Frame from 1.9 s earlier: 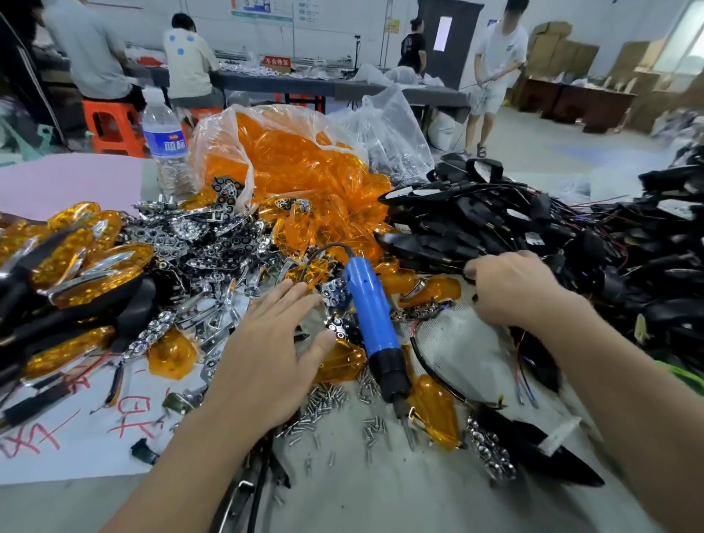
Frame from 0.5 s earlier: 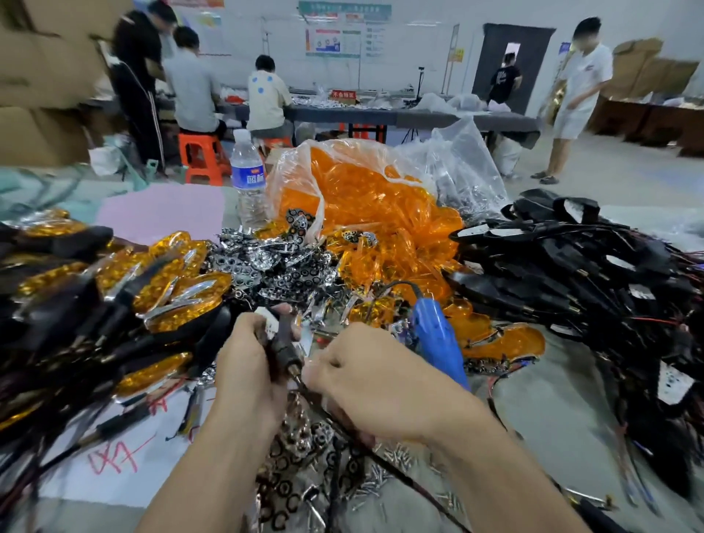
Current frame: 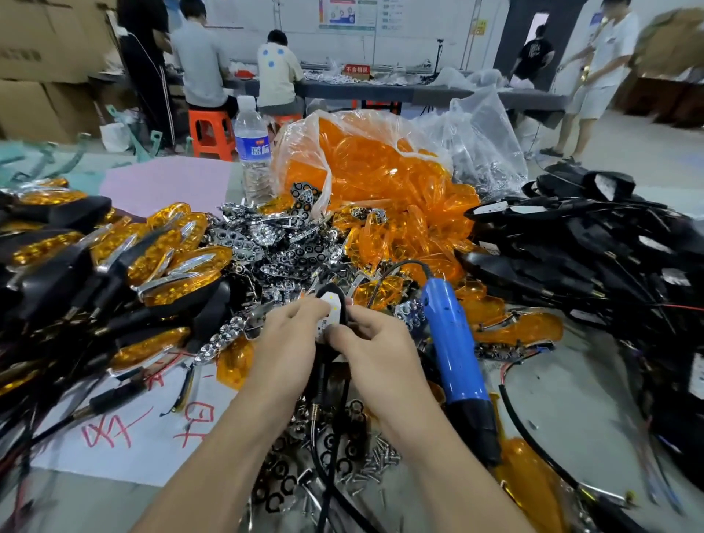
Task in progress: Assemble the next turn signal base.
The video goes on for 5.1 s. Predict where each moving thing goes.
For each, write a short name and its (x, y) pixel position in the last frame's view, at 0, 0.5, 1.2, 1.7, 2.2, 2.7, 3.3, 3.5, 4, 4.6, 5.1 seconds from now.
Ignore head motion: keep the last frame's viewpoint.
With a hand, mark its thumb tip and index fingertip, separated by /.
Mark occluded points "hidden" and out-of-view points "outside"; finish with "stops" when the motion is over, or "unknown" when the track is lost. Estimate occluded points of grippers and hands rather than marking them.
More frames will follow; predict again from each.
black turn signal housing with cable: (329, 319) (326, 322) (271, 307) (288, 318) (337, 336) (334, 335) (325, 342) (328, 344) (332, 350) (342, 354) (323, 325)
chrome LED reflector insert: hidden hidden hidden (350, 267) (351, 346) (346, 335) (340, 340) (350, 334) (343, 336) (343, 340) (320, 306)
left hand: (326, 310)/(346, 311) (327, 301)/(337, 324) (258, 292)/(264, 315) (274, 296)/(293, 311) (329, 305)/(349, 326) (337, 303)/(354, 317) (331, 312)/(348, 326) (339, 338)/(350, 334) (332, 305)/(351, 298) (343, 332)/(360, 309) (322, 312)/(322, 273)
right hand: (328, 328)/(309, 316) (326, 320)/(312, 333) (281, 274)/(264, 256) (375, 245)/(353, 251) (355, 339)/(341, 313) (356, 326)/(359, 332) (350, 328)/(355, 340) (361, 328)/(363, 334) (349, 330)/(354, 333) (342, 340)/(350, 330) (347, 337)/(358, 339)

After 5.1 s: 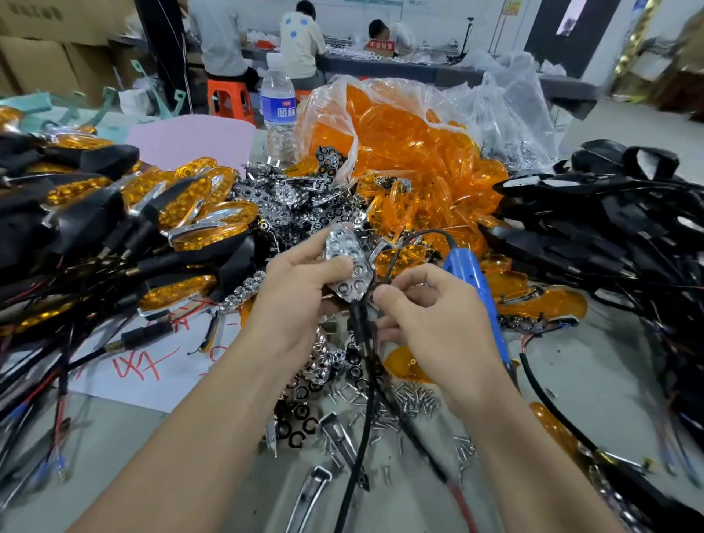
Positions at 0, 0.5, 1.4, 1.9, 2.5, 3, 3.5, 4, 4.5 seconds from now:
black turn signal housing with cable: (351, 279) (323, 250) (343, 245) (346, 253) (329, 249) (331, 250) (377, 284) (373, 301) (385, 303)
chrome LED reflector insert: (348, 262) (312, 235) (331, 233) (337, 241) (318, 236) (320, 233) (368, 263) (364, 290) (376, 291)
left hand: (349, 267)/(351, 229) (313, 240)/(303, 220) (348, 251)/(329, 181) (324, 228)/(329, 191) (322, 244)/(311, 187) (336, 263)/(321, 189) (371, 277)/(381, 220) (346, 251)/(367, 259) (356, 262)/(380, 265)
right hand: (375, 291)/(386, 294) (365, 312)/(359, 328) (365, 310)/(373, 301) (372, 308)/(376, 290) (382, 323)/(380, 336) (367, 324)/(355, 335) (382, 272)/(376, 256) (375, 294)/(369, 281) (376, 291)/(377, 270)

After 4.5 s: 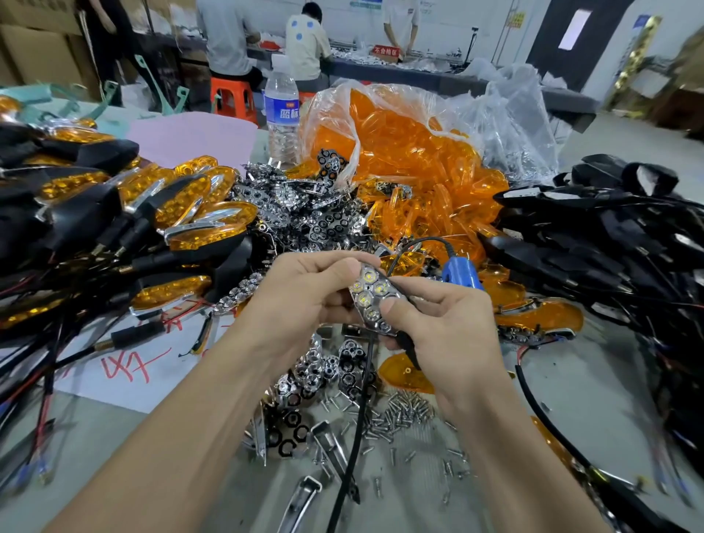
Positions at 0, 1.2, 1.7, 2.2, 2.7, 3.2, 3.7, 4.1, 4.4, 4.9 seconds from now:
black turn signal housing with cable: (383, 310) (357, 327) (365, 334) (366, 326) (363, 318) (369, 311) (371, 315) (380, 308) (361, 294) (405, 306)
chrome LED reflector insert: (374, 298) (350, 311) (359, 318) (358, 311) hidden hidden hidden hidden hidden hidden
amber lens with chrome trim: (406, 373) (416, 369) (412, 329) (407, 277) (369, 303) (384, 294) (382, 289) (399, 279) (375, 280) (388, 271)
left hand: (354, 268)/(378, 271) (339, 284)/(345, 289) (351, 287)/(365, 287) (346, 281)/(363, 284) (358, 279)/(373, 279) (365, 303)/(376, 268) (366, 290)/(367, 258) (382, 274)/(384, 246) (377, 272)/(386, 283) (374, 260)/(398, 241)
right hand: (373, 298)/(376, 277) (422, 382)/(397, 345) (392, 312)/(371, 294) (387, 292)/(406, 256) (357, 324)/(348, 270) (374, 317)/(370, 272) (372, 317)/(366, 277) (377, 299)/(380, 259) (361, 296)/(364, 270) (385, 292)/(379, 247)

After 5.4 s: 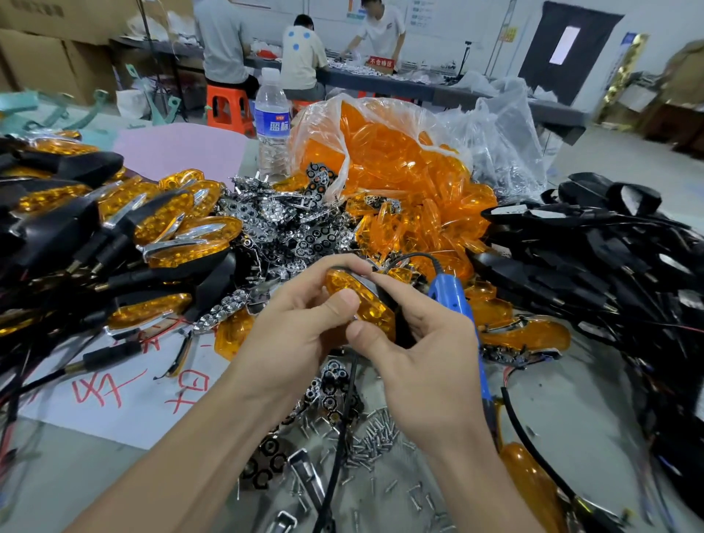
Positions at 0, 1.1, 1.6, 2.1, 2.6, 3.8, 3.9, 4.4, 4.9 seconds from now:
black turn signal housing with cable: (391, 308) (389, 305) (382, 327) (391, 322) (388, 317) (436, 256) (429, 255) (357, 288) (361, 286)
amber lens with chrome trim: (361, 302) (370, 306) (356, 318) (386, 290) (389, 290) (455, 281) (446, 282) (367, 316) (370, 313)
left hand: (362, 298)/(375, 271) (358, 286)/(377, 281) (343, 282)/(360, 282) (397, 354)/(382, 248) (414, 337)/(388, 238) (374, 302)/(343, 241) (380, 306)/(364, 278) (362, 286)/(375, 276) (380, 302)/(395, 266)
right hand: (349, 325)/(359, 274) (351, 329)/(366, 276) (338, 348)/(341, 277) (377, 307)/(370, 276) (384, 320)/(382, 279) (451, 288)/(473, 275) (445, 287)/(453, 264) (351, 325)/(346, 307) (353, 341)/(349, 309)

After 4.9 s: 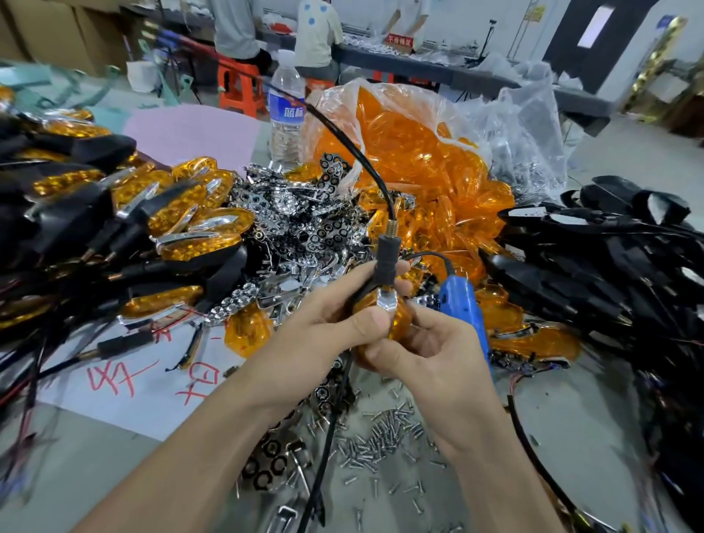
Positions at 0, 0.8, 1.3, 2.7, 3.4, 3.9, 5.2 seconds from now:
black turn signal housing with cable: (374, 291) (372, 298) (379, 294) (379, 288) (378, 292) (383, 310) (393, 335)
amber lens with chrome trim: (383, 320) (373, 320) (377, 320) (380, 316) (390, 318) (398, 321) (383, 316)
left hand: (393, 310)/(410, 273) (354, 304)/(397, 298) (381, 293)/(399, 311) (378, 298)/(393, 273) (404, 323)/(407, 267) (398, 331)/(415, 269) (370, 277)/(380, 345)
right hand: (363, 346)/(361, 314) (341, 345)/(362, 281) (348, 342)/(354, 301) (359, 331)/(366, 293) (365, 340)/(359, 320) (393, 337)/(395, 281) (395, 303)/(384, 319)

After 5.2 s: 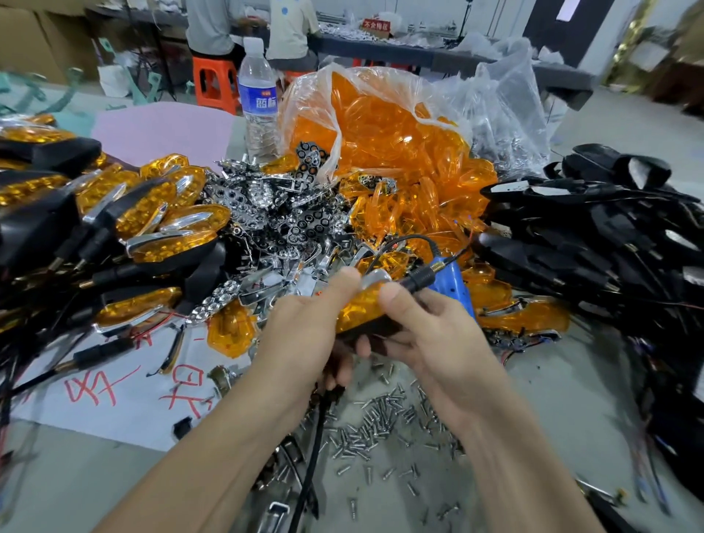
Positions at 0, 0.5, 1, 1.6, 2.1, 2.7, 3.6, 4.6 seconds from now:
black turn signal housing with cable: (376, 321) (373, 308) (374, 303) (365, 305) (379, 293) (375, 315) (374, 284) (389, 270)
amber lens with chrome trim: (364, 302) (375, 283) (366, 280) (360, 283) (369, 271) (361, 291) (365, 304) (386, 295)
left hand: (348, 263)/(363, 332) (360, 281)/(368, 269) (401, 336)/(387, 256) (382, 329)/(375, 258) (376, 306)/(364, 248) (367, 307)/(356, 263) (374, 318)/(367, 258) (361, 284)/(384, 255)
right hand: (375, 288)/(367, 306) (366, 317)/(372, 278) (379, 329)/(385, 258) (377, 321)/(381, 259) (394, 316)/(390, 248) (383, 316)/(372, 262) (390, 345)/(397, 283) (410, 316)/(413, 267)

